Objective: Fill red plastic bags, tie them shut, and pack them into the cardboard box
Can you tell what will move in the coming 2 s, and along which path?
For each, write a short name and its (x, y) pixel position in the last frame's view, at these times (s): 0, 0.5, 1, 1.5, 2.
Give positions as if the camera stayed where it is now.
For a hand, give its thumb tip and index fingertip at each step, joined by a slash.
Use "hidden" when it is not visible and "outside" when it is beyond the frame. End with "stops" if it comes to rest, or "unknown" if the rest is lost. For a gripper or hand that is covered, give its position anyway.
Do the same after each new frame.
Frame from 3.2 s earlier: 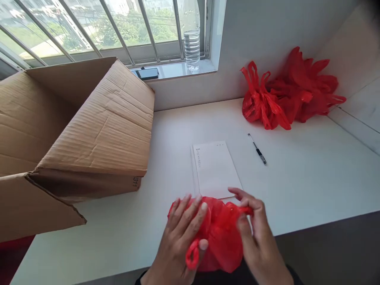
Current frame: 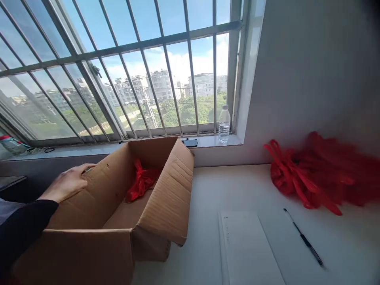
red plastic bag: hidden (287, 173) (276, 193) (241, 284) outside

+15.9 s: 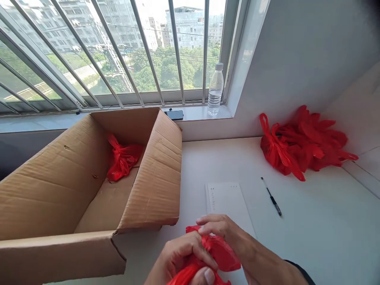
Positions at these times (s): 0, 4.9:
red plastic bag: (208, 255) (127, 162)
red plastic bag: (279, 152) (245, 190)
right hand: outside/(201, 243) (268, 198)/(260, 189)

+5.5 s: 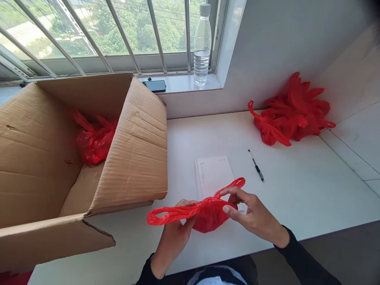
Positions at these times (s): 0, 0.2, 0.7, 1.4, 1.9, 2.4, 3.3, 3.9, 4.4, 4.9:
red plastic bag: (209, 214) (209, 218) (204, 218) (206, 222) (201, 222) (205, 222) (201, 229) (203, 234) (195, 233) (198, 233)
left hand: (198, 210)/(203, 205) (195, 215)/(200, 214) (190, 223)/(193, 208) (185, 216)/(188, 211) (178, 216)/(180, 206) (179, 213)/(179, 208) (180, 235)/(185, 226) (178, 233)/(180, 224) (175, 229)/(175, 225) (173, 232)/(178, 232)
right hand: (225, 207)/(222, 200) (223, 209)/(222, 212) (219, 214)/(219, 212) (235, 204)/(232, 208) (237, 203)/(234, 202) (236, 201)/(235, 202) unknown

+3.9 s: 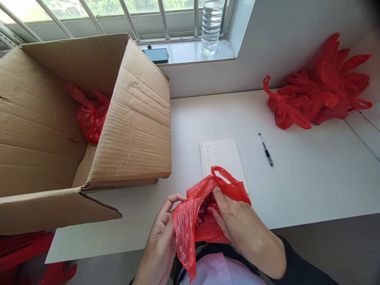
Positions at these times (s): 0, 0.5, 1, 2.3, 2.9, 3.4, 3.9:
red plastic bag: (205, 212) (197, 211) (199, 211) (206, 209) stops
left hand: (180, 210)/(182, 201) (177, 206)/(177, 203) (175, 208)/(180, 209) (173, 207)/(181, 203) (174, 210)/(179, 207) (175, 208)/(182, 201) (174, 209)/(181, 201)
right hand: (216, 206)/(210, 189) (215, 199)/(211, 204) (224, 198)/(213, 191) (225, 215)/(216, 214) (222, 217)/(220, 215) (238, 206)/(226, 207) (227, 199)/(224, 204)

